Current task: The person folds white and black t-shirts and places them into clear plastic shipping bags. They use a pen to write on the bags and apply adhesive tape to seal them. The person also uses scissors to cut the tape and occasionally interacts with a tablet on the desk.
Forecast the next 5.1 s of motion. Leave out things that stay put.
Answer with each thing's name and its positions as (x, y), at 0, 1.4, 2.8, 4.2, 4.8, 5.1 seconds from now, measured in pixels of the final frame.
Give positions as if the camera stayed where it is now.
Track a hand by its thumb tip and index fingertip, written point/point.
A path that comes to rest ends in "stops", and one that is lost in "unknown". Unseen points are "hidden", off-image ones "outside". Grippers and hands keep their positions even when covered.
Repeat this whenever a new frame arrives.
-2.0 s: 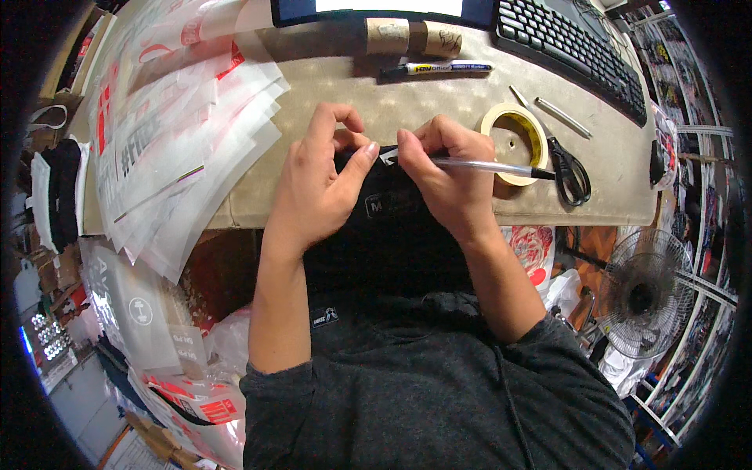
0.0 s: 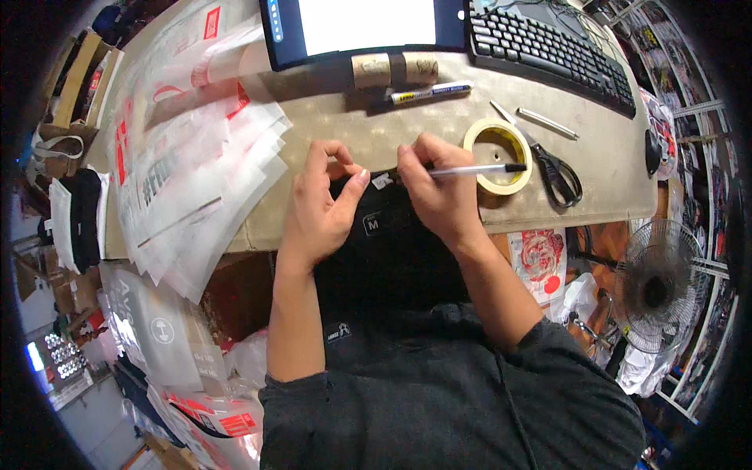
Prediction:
black t-shirt: (382, 241) (378, 213) (116, 75) (115, 72) (101, 140) (147, 202)
clear ballpoint pen with black cap: (472, 170) (507, 203) (561, 153) (532, 108) (547, 123) (550, 124)
silver stylus: (548, 123) (548, 123) (536, 126) (514, 48) (536, 65) (532, 54)
left hand: (364, 173)/(345, 162) (317, 288)/(308, 255) (265, 9)/(277, 3) (121, 90)/(117, 79) (54, 182)/(58, 179) (114, 259)/(112, 261)
right hand: (401, 152)/(420, 171) (458, 124)/(427, 127) (559, 136)/(555, 121) (511, 35)/(499, 26) (535, 51)/(521, 43) (528, 41)/(515, 33)

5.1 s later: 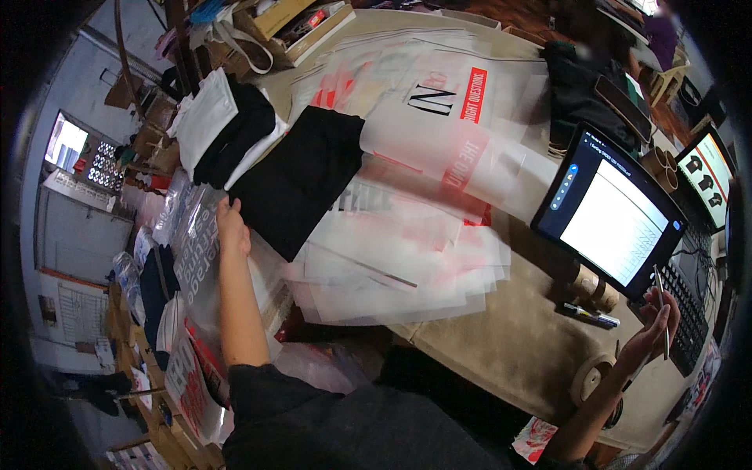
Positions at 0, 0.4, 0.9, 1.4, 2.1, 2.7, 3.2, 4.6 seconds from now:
black t-shirt: (300, 179) (313, 178) (287, 188) (293, 190) (307, 190) (307, 209) (301, 216) (294, 227)
clear ballpoint pen with black cap: (636, 371) (640, 357) (638, 360) (643, 356) hidden hidden hidden (342, 293)
silver stylus: (663, 313) (661, 306) (661, 308) (664, 307) (664, 309) (668, 309) hidden (319, 240)
left hand: (233, 200)/(227, 196) (317, 130)/(323, 111) (242, 234)/(243, 223) (245, 196)/(255, 190) (314, 163)/(312, 148) (313, 218)/(326, 198) (322, 249)/(331, 225) (277, 232)/(263, 216)
right hand: (668, 307)/(666, 291) (667, 298)/(665, 282) (666, 302)/(665, 287) (669, 299)/(668, 283) (670, 307)/(667, 292) (673, 310)/(671, 295) (676, 349)/(677, 307) (332, 278)/(330, 269)

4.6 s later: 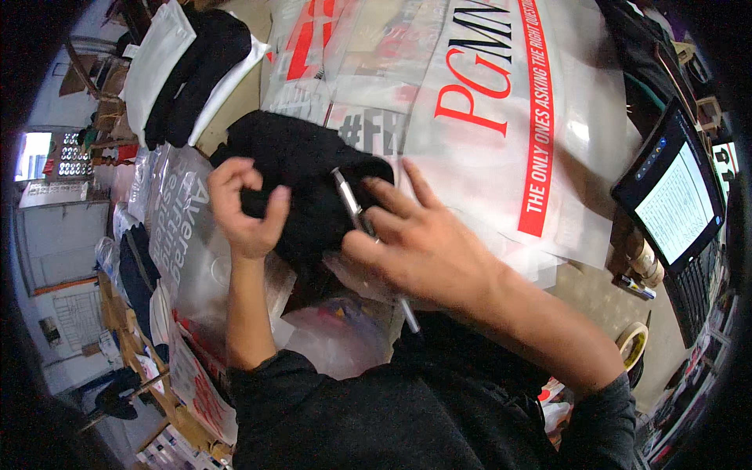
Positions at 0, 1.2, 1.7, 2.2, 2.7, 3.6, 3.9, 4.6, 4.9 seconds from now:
black t-shirt: (300, 182) (304, 199) (368, 185) (349, 184) (357, 203) (384, 208) (389, 218) (377, 209) (380, 212)
clear ballpoint pen with black cap: (388, 276) (407, 287) (456, 290) (486, 266) (469, 299) (476, 277) (469, 282) (463, 313) (461, 311)
silver stylus: (351, 206) (372, 213) (445, 215) (479, 214) (471, 245) (506, 217) (503, 225) (480, 257) (471, 259)
left hand: (273, 190)/(249, 170) (268, 187)/(279, 149) (334, 190)/(347, 157) (361, 181)/(370, 148) (376, 236)/(347, 157) (381, 196)/(373, 131) (362, 216)/(362, 157) (406, 193)/(422, 167) (350, 203)/(329, 139)
right hand: (370, 255)/(365, 242) (389, 264)/(381, 246) (447, 265)/(436, 248) (474, 239)/(460, 222) (455, 260)/(466, 254) (483, 234)/(493, 229) (478, 241)/(485, 224) (470, 286)/(470, 277) (466, 288)/(462, 276)

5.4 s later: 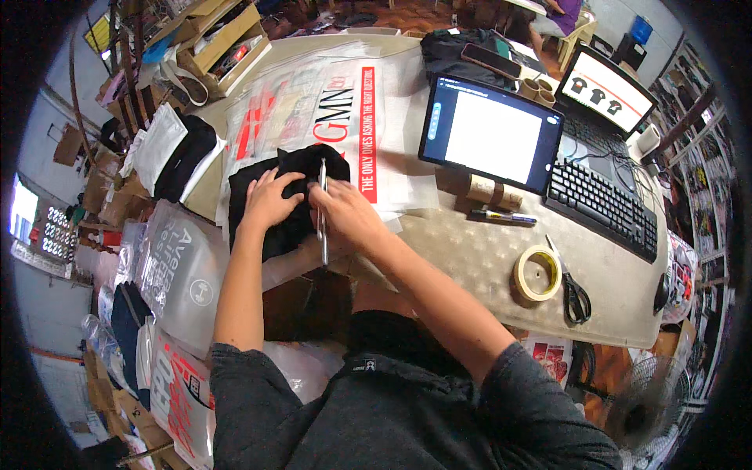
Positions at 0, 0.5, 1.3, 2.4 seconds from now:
clear ballpoint pen with black cap: (323, 235) (331, 220) (326, 221) (338, 221)
silver stylus: (322, 190) (343, 183) (338, 184) (348, 184)
left hand: (301, 200)/(297, 175) (272, 206)/(274, 183) (279, 225)/(277, 187) (289, 197)/(289, 179)
right hand: (319, 214)/(320, 200) (329, 213)/(338, 185) (327, 217)/(334, 184) (344, 213)/(341, 175)

